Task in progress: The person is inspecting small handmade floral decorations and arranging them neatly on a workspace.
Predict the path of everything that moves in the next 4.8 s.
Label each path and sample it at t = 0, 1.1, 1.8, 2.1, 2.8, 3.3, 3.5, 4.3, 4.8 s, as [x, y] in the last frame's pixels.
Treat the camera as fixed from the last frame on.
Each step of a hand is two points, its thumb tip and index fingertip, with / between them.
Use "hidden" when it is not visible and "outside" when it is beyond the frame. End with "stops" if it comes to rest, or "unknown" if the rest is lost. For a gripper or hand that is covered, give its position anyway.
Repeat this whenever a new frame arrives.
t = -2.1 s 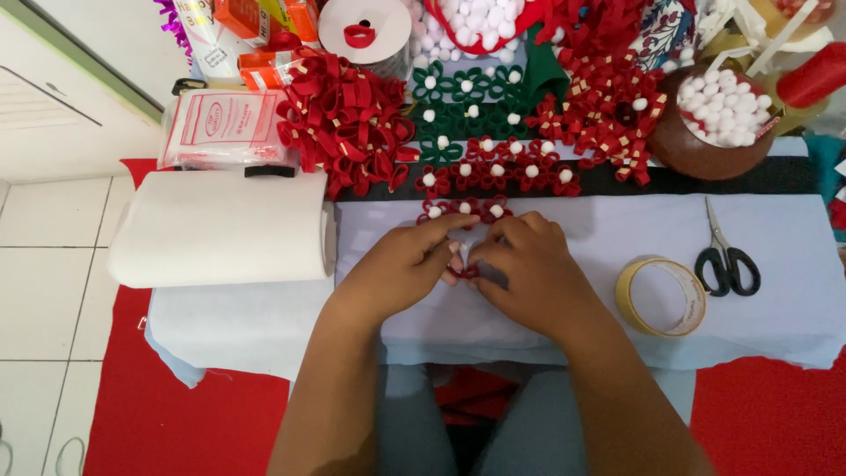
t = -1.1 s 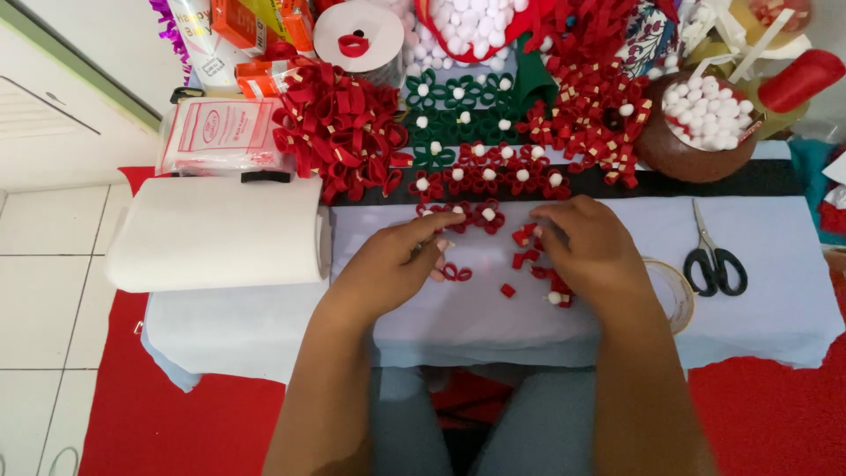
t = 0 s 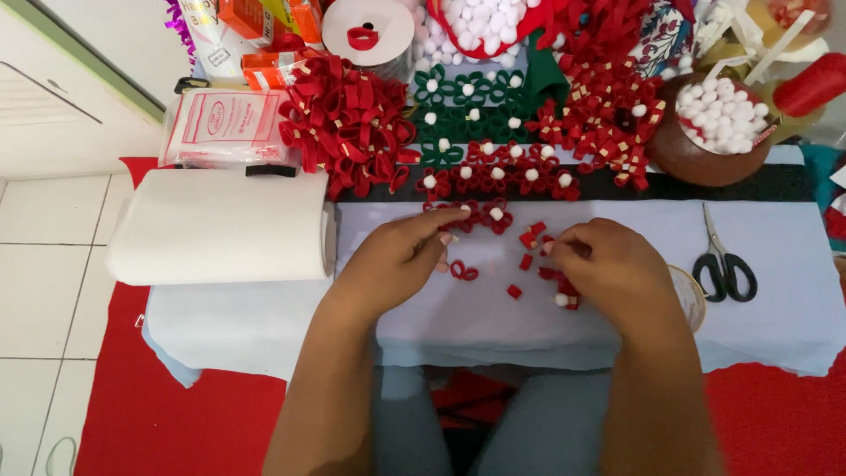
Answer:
small red ribbon loop: [546, 247] [468, 305] [469, 314] [470, 304] [470, 284] stops
right hand: [553, 240]/[556, 248] [477, 297]/[484, 293] [473, 313]/[477, 308] [479, 308]/[485, 303] [478, 285]/[485, 280] [494, 284]/[494, 272] [523, 266]/[522, 257] [502, 267]/[492, 275] [488, 264]/[484, 267]

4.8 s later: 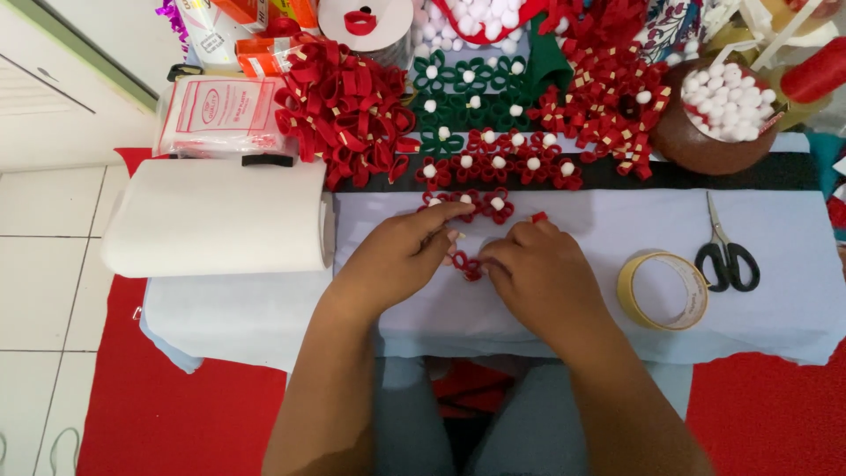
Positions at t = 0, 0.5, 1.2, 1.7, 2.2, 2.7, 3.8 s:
small red ribbon loop: hidden hidden [548, 265] [527, 272] [480, 299] [486, 304] [478, 303]
right hand: [489, 256]/[484, 258] [492, 255]/[483, 255] [574, 257]/[570, 260] [523, 272]/[531, 269] [492, 309]/[501, 294] [496, 316]/[495, 299] [496, 304]/[483, 298]

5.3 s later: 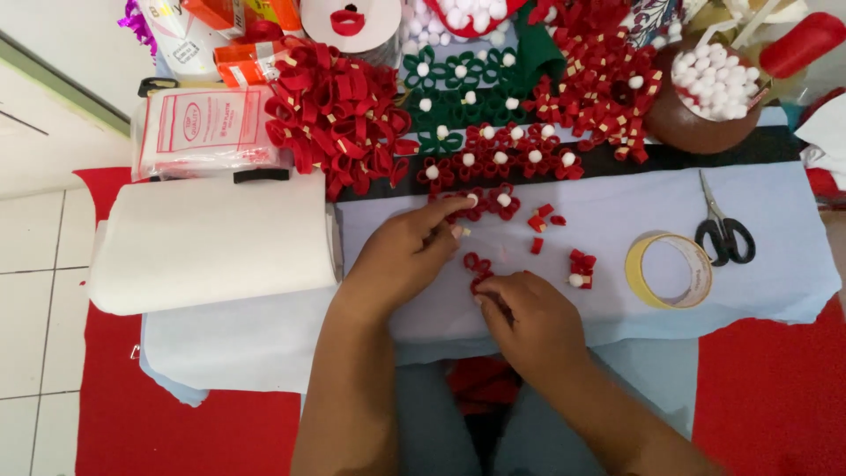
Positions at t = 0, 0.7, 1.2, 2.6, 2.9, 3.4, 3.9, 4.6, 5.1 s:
partly assembled red ribbon flower: [477, 263] [479, 265] [478, 269] [478, 272] stops
left hand: [451, 232]/[472, 203] [464, 237]/[481, 203] [461, 242]/[484, 208] [465, 245]/[481, 213] [467, 241]/[485, 209] [470, 250]/[491, 219] [467, 249]/[490, 216] stops
right hand: [482, 294]/[481, 282] [490, 295]/[498, 260] [491, 292]/[493, 260] [495, 294]/[496, 257] [498, 287]/[495, 268] stops

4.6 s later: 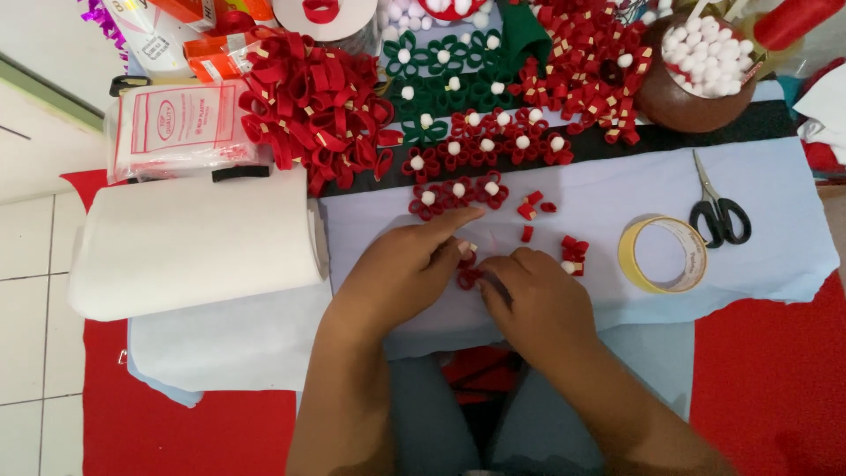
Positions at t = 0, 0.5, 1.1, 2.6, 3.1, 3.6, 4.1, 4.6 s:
left hand: [457, 242]/[477, 209] [455, 240]/[479, 203] [453, 237]/[472, 204] [462, 237]/[483, 201] [460, 241]/[484, 205] [463, 240]/[488, 208] [453, 242]/[475, 206] [450, 259]/[468, 207]
right hand: [481, 275]/[487, 265] [483, 279]/[485, 264] [479, 283]/[486, 264] [486, 291]/[491, 272] [486, 293]/[486, 274] [490, 297]/[491, 277] [503, 262]/[491, 250] [490, 254]/[477, 250]

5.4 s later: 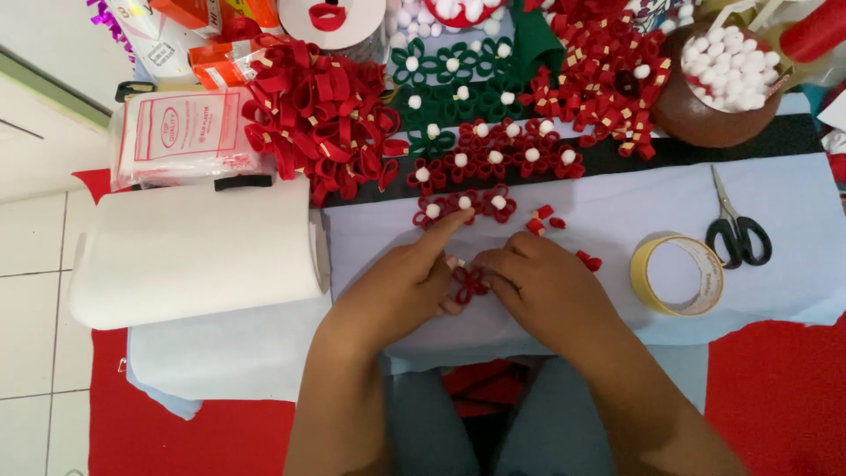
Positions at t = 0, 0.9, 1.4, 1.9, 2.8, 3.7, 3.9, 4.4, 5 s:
small red ribbon loop: hidden [583, 262] [583, 262] [586, 256] [542, 261] [542, 238] [538, 234] [542, 237] [564, 240]
left hand: [448, 261]/[469, 215] [442, 254]/[465, 206] [441, 249]/[464, 203] [438, 250]/[459, 205] [516, 252]/[526, 193] [528, 257]/[538, 208] [525, 264]/[534, 203] [530, 261]/[549, 209] [543, 268]/[564, 225]
right hand: [486, 269]/[478, 259] [602, 212]/[596, 198] [588, 224]/[577, 209] [583, 263]/[578, 248] [551, 249]/[552, 233] [542, 237]/[546, 226] [548, 235]/[548, 220] [541, 238]/[548, 234] [562, 236]/[561, 237]

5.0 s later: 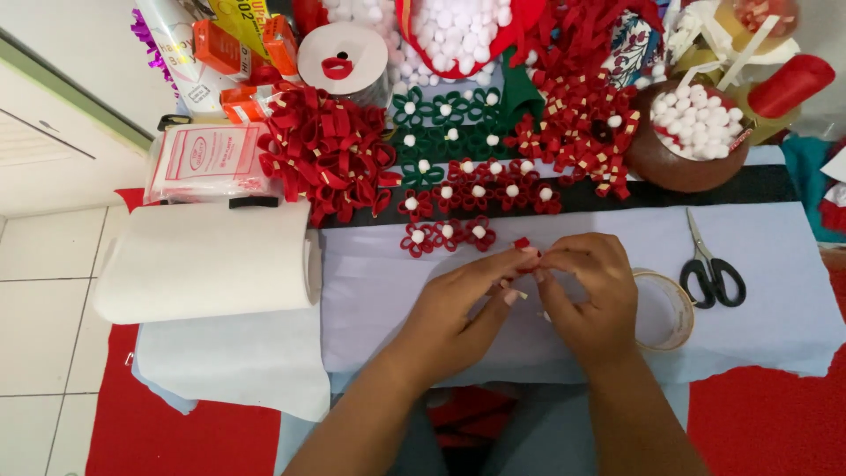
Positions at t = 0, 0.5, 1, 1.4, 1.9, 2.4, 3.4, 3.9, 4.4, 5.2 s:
small red ribbon loop: [530, 262] [529, 260] [530, 260] [522, 252] [526, 252] [524, 247] [513, 266] [503, 249] [509, 244] [488, 320]
left hand: [512, 287]/[530, 248] [502, 279]/[517, 238] [514, 283]/[525, 240] [504, 276]/[517, 236] [504, 277]/[518, 242] [502, 278]/[517, 249] [500, 265]/[509, 246] [504, 272]/[496, 243] [519, 285]/[508, 252] [475, 319]/[474, 300]
right hand: [539, 261]/[538, 263] [535, 268]/[535, 264] [540, 270]/[536, 257] [536, 267]/[530, 245] [527, 280]/[534, 237] [549, 265]/[549, 245] [526, 277]/[529, 272] [530, 285]/[522, 284] [534, 297]/[528, 307] [514, 329]/[540, 272]

